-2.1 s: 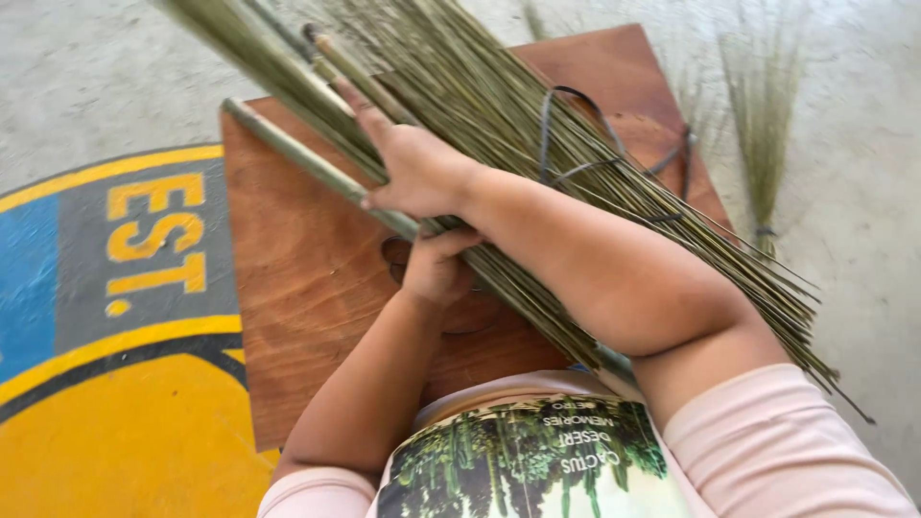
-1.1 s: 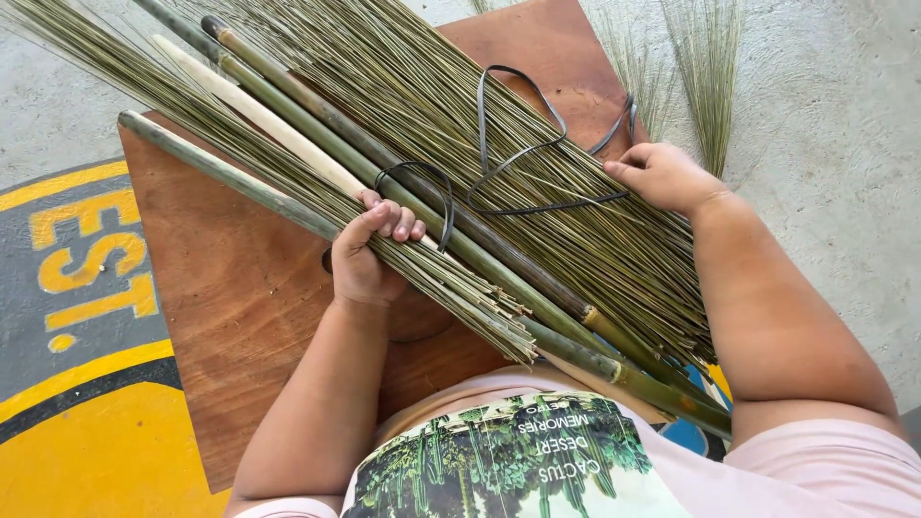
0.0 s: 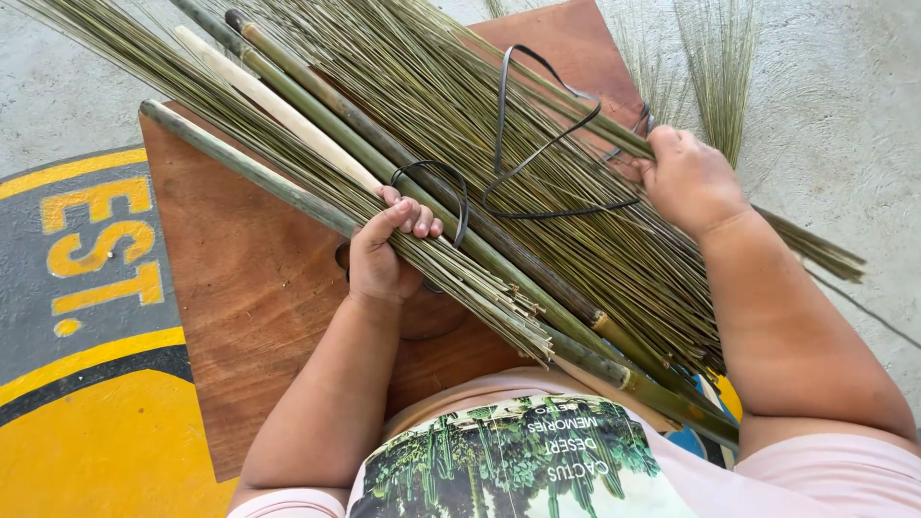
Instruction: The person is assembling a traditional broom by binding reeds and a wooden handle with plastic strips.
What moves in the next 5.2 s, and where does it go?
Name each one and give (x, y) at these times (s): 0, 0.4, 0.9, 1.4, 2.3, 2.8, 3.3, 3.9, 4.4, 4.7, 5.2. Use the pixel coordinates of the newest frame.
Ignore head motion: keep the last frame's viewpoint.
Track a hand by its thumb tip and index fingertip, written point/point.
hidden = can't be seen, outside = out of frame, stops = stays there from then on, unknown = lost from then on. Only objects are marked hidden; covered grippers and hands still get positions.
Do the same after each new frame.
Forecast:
small handful of reeds: (619, 132) (631, 125) (688, 89) (411, 144) (428, 193) (424, 192) (429, 180) stops
long black plastic strip: (535, 151) (545, 146) (589, 205) stops
left hand: (404, 203)/(393, 205) (406, 202)/(394, 204) (406, 199)/(393, 202) (416, 200)/(399, 200) (422, 196)/(421, 181) stops
right hand: (633, 165)/(649, 153) (649, 155)/(656, 129) (693, 128)/(702, 94) (494, 200)/(472, 187) (452, 212)/(461, 202) (451, 206)/(458, 196) (454, 193)/(460, 180) (454, 206)/(465, 198) (460, 189)/(463, 183) (453, 218)/(461, 201) (460, 202)/(464, 190)

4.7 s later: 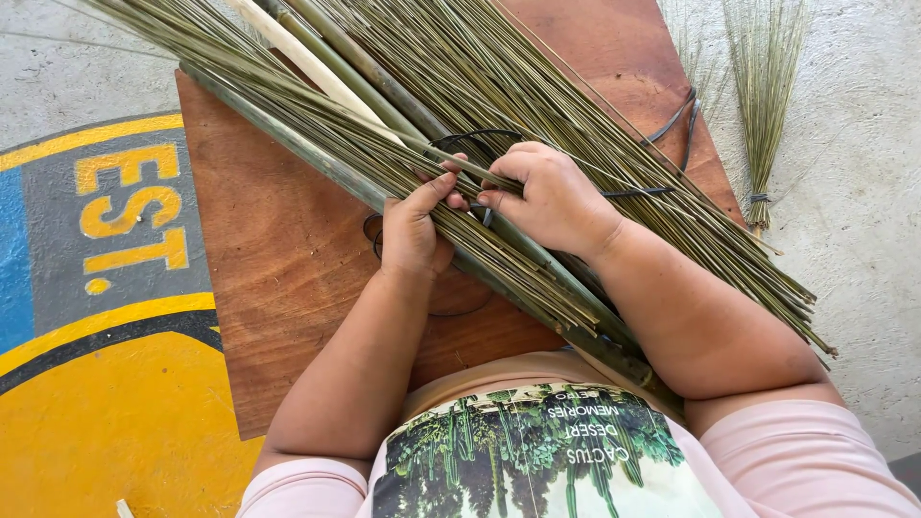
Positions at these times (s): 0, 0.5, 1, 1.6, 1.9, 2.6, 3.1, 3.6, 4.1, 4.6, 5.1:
right hand: (481, 201)/(489, 184) (489, 184)/(493, 172) (489, 175)/(502, 170) (486, 198)/(496, 187) (488, 187)/(502, 178) (489, 189)/(494, 172) (489, 184)/(509, 171) (491, 196)/(508, 186) (497, 182)/(515, 171) (489, 198)/(505, 185) (492, 191)/(508, 184)

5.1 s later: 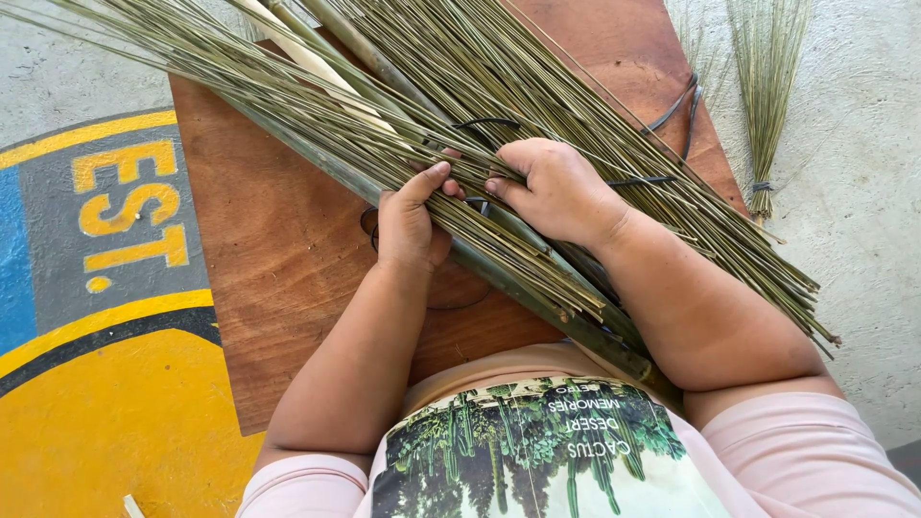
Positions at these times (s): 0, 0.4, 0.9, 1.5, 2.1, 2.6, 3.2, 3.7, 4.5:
small handful of reeds: (460, 147) (461, 141) (462, 126) (462, 148) (461, 144) (463, 141) (462, 154) (462, 152) (459, 135)
right hand: (488, 184)/(504, 177) (492, 176)/(513, 169) (498, 163)/(505, 150) (486, 189)/(497, 182) (492, 178)/(506, 167) (484, 186)/(500, 171) (485, 186)/(501, 178) (485, 187)/(496, 175) (493, 179)/(507, 163)

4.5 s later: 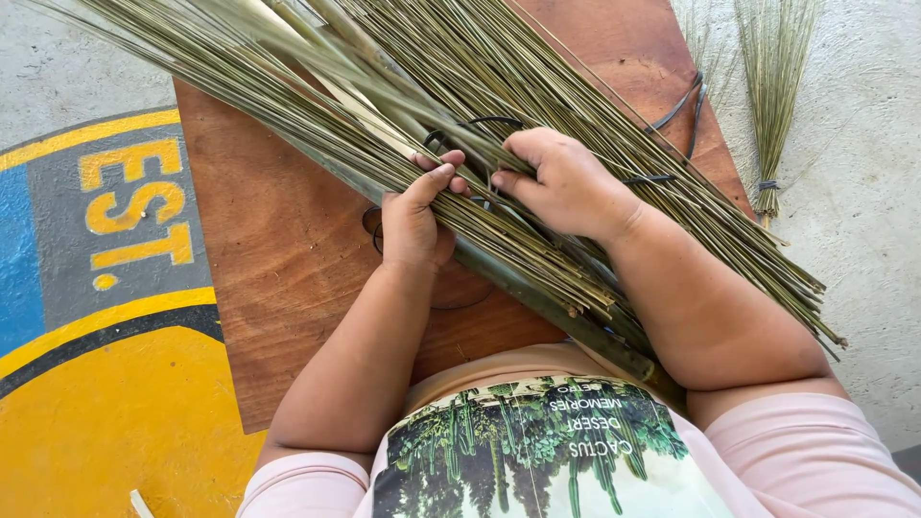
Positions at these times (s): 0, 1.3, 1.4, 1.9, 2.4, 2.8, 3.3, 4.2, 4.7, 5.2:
bundle of green reeds: (371, 152) (355, 143) (321, 132) outside (309, 157) (308, 175) (328, 133) (233, 144) (227, 145) (242, 141)
left hand: (446, 169)/(437, 163) (424, 151)/(400, 128) (374, 123)/(348, 99) (70, 81)/(68, 79) (374, 182)/(328, 130) (371, 169)/(327, 133) (404, 202)/(346, 146) (374, 201)/(363, 200) (371, 201)/(358, 206) (376, 205)/(359, 214)
right hand: (495, 179)/(508, 163) (469, 202)/(455, 182) (468, 221)/(449, 162) (481, 206)/(464, 136) (426, 203)/(414, 76) (221, 113)/(240, 134) (211, 152)/(261, 159) (372, 251)/(332, 87) (620, 129)/(639, 108) (591, 140)/(614, 126)

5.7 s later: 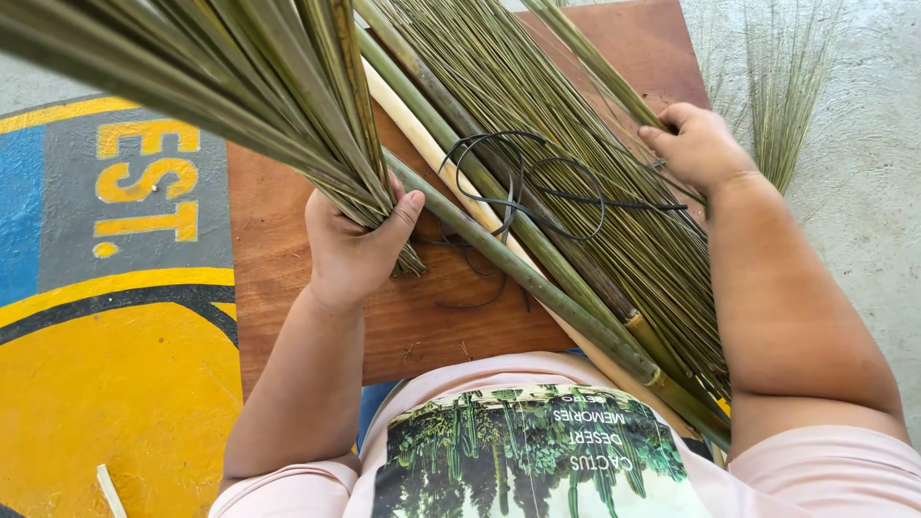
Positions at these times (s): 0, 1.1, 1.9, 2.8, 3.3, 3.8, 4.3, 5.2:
bundle of green reeds: (295, 122) (373, 128) (400, 102) (332, 107) (312, 99) (332, 110) (358, 118) (382, 116)
left hand: (416, 196)/(401, 200) (434, 180)/(410, 154) (459, 196)/(430, 151) (435, 205)/(415, 157) (433, 191)/(413, 168) (439, 191)/(419, 170) (441, 191)/(421, 169) (443, 172)/(416, 160)
right hand: (641, 134)/(654, 130) outside (329, 137)/(378, 69) (354, 245)/(351, 159) (644, 133)/(653, 109) (612, 149)/(627, 146) (637, 139)/(644, 139) unknown

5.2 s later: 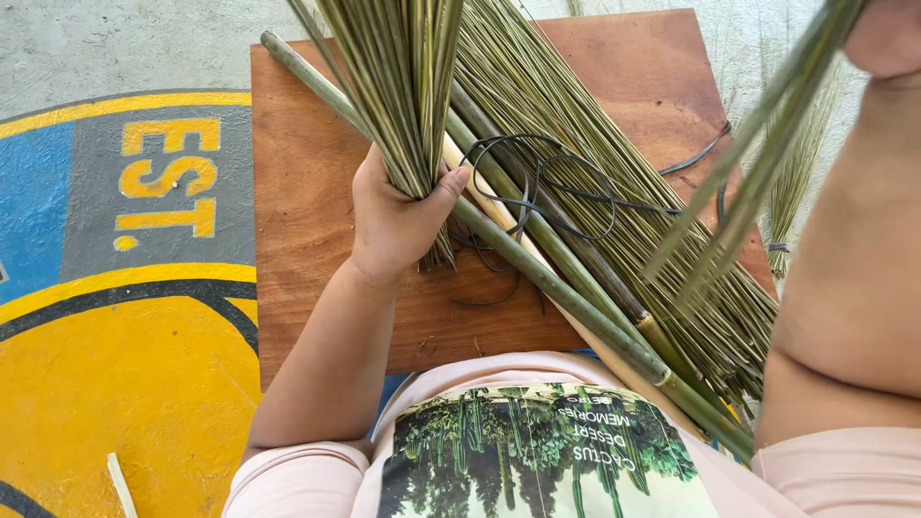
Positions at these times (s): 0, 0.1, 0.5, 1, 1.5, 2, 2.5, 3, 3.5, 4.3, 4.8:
bundle of green reeds: (407, 115) (414, 114) (418, 113) (446, 105) (424, 142) (193, 224) (173, 249) (222, 187) (291, 143) (447, 101) (370, 118)
looped black plastic strip: (507, 178) (507, 178) (507, 178) (507, 178) (507, 176) (507, 173) (567, 147) (529, 137) (532, 130) (586, 116) (586, 116)
grey-green bamboo pole: (507, 248) (507, 248) (507, 248) (507, 248) (507, 248) (507, 248) (525, 193) (507, 152) (515, 148) (525, 154) (539, 160)
left hand: (463, 171)/(438, 158) (466, 166)/(441, 155) (457, 172)/(443, 140) (493, 207)/(468, 153) (459, 224)/(454, 203) (281, 227)/(188, 145) (246, 234)/(203, 206) (392, 243)/(355, 204) (441, 225)/(423, 206) (497, 195)/(426, 56) (452, 159)/(433, 133)

